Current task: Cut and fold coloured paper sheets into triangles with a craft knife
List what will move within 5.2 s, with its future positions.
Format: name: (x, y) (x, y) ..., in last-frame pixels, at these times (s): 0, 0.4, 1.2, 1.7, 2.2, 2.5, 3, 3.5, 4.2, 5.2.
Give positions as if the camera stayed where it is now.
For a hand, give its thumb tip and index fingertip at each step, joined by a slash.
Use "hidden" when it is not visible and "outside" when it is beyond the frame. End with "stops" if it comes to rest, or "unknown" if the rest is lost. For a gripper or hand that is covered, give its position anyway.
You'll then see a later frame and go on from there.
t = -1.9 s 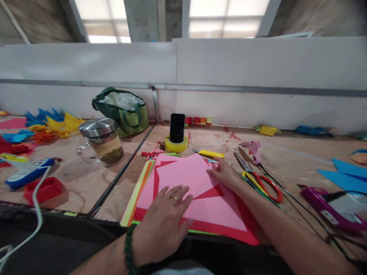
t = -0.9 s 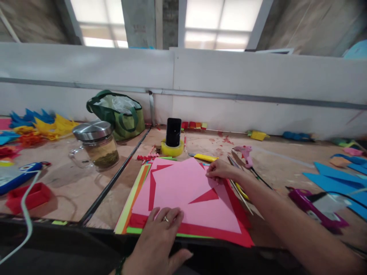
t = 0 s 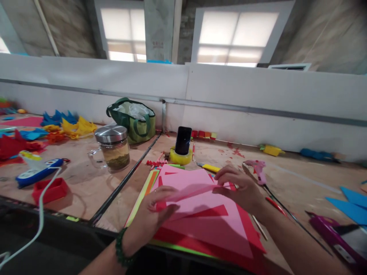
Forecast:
large pink paper sheet: (189, 187) (193, 204) (192, 195) stops
left hand: (174, 202)/(175, 186) (179, 225)/(194, 221) (180, 205)/(172, 211) (180, 204)/(171, 211) (180, 203)/(171, 210) (180, 202)/(172, 209) (180, 202)/(174, 207) (179, 202)/(171, 209) stops
right hand: (215, 186)/(219, 187) (227, 227)/(209, 221) (213, 214)/(225, 229) (214, 213)/(221, 226) (213, 213)/(222, 225) (214, 213)/(220, 223) (213, 212)/(219, 221) (214, 213)/(223, 226) stops

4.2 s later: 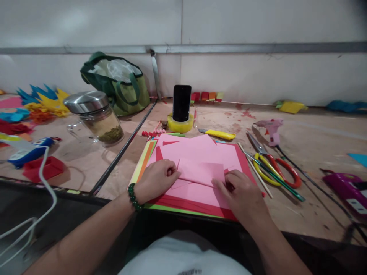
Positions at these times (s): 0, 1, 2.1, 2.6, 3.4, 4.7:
right hand: (217, 178)/(226, 189) (219, 177)/(227, 190) (218, 176)/(228, 189) (217, 175)/(228, 189) (221, 176)/(229, 189) (223, 183)/(229, 188)

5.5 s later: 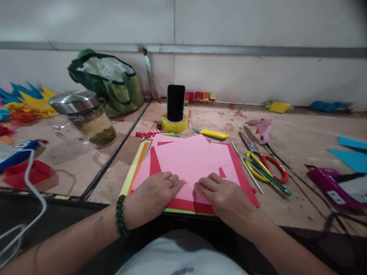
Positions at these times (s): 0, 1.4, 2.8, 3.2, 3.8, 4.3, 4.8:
green craft knife: (270, 177) (269, 173) (271, 219) (272, 227) (271, 229) (267, 231) (264, 231)
left hand: (171, 189)/(183, 184) (179, 187)/(186, 184) (215, 196)/(229, 183) (212, 199)/(229, 187) unknown
right hand: (206, 192)/(197, 189) (275, 181)/(275, 181) (284, 229)/(269, 218) (283, 237)/(270, 228) (286, 239)/(274, 232) (280, 242)/(268, 233) (275, 239)/(263, 231)

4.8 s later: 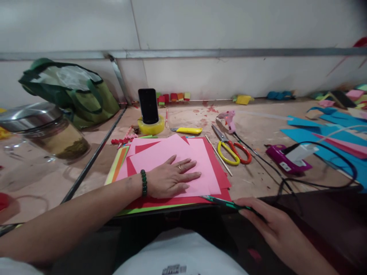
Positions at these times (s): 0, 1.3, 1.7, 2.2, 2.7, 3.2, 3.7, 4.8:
large pink paper sheet: (166, 159) (165, 159) (165, 157) (173, 163) (167, 162) (159, 166) stops
green craft knife: (229, 204) (190, 209) (182, 210) (241, 158) (221, 158) hidden hidden hidden
small pink paper strip: hidden hidden hidden hidden hidden (128, 120) hidden (140, 127)
left hand: (189, 187)/(201, 174) (189, 185)/(201, 174) (189, 185)/(200, 174) (188, 199)/(189, 165) (179, 169)/(170, 167) (132, 122)/(132, 121) unknown
right hand: (240, 209)/(233, 205) (209, 213)/(202, 211) (200, 214)/(193, 210) (252, 174)/(248, 168) (233, 165)/(234, 162) (188, 174)/(183, 152) (191, 169)/(189, 157) (191, 172)/(186, 157)

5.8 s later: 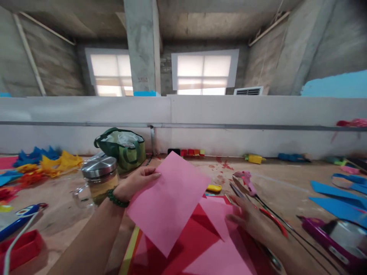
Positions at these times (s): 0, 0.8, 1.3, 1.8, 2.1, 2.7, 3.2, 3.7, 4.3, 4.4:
large pink paper sheet: (169, 200) (192, 259) (194, 230) (201, 229) (204, 236) (203, 230) (206, 240) (205, 245) (204, 255) (205, 256)
pink paper triangle: (220, 209) (208, 216) stops
left hand: (165, 174)/(164, 180) (195, 219)/(195, 211) (190, 253)/(191, 264) (192, 241)/(183, 244) (194, 247)/(184, 248) (195, 236)/(185, 241) (199, 242)/(186, 245) (207, 251)/(209, 208) (211, 233)/(201, 233) (213, 231)/(203, 233)

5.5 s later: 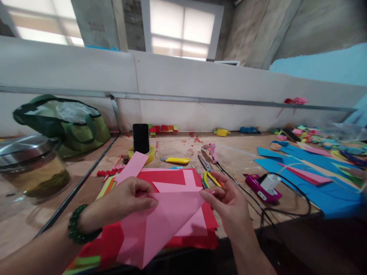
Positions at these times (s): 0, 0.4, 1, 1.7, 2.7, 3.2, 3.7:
large pink paper sheet: (158, 222) (156, 225) (159, 225) (158, 225) (150, 201) stops
left hand: (158, 202)/(151, 209) (155, 204)/(146, 211) (156, 203)/(148, 208) (154, 206)/(148, 207) (150, 189)/(146, 188) (154, 188)/(158, 181) (155, 197)/(170, 196)
right hand: (203, 189)/(211, 174) (203, 189)/(211, 172) (207, 188)/(212, 173) (206, 191)/(212, 174) (187, 193)/(186, 184) stops

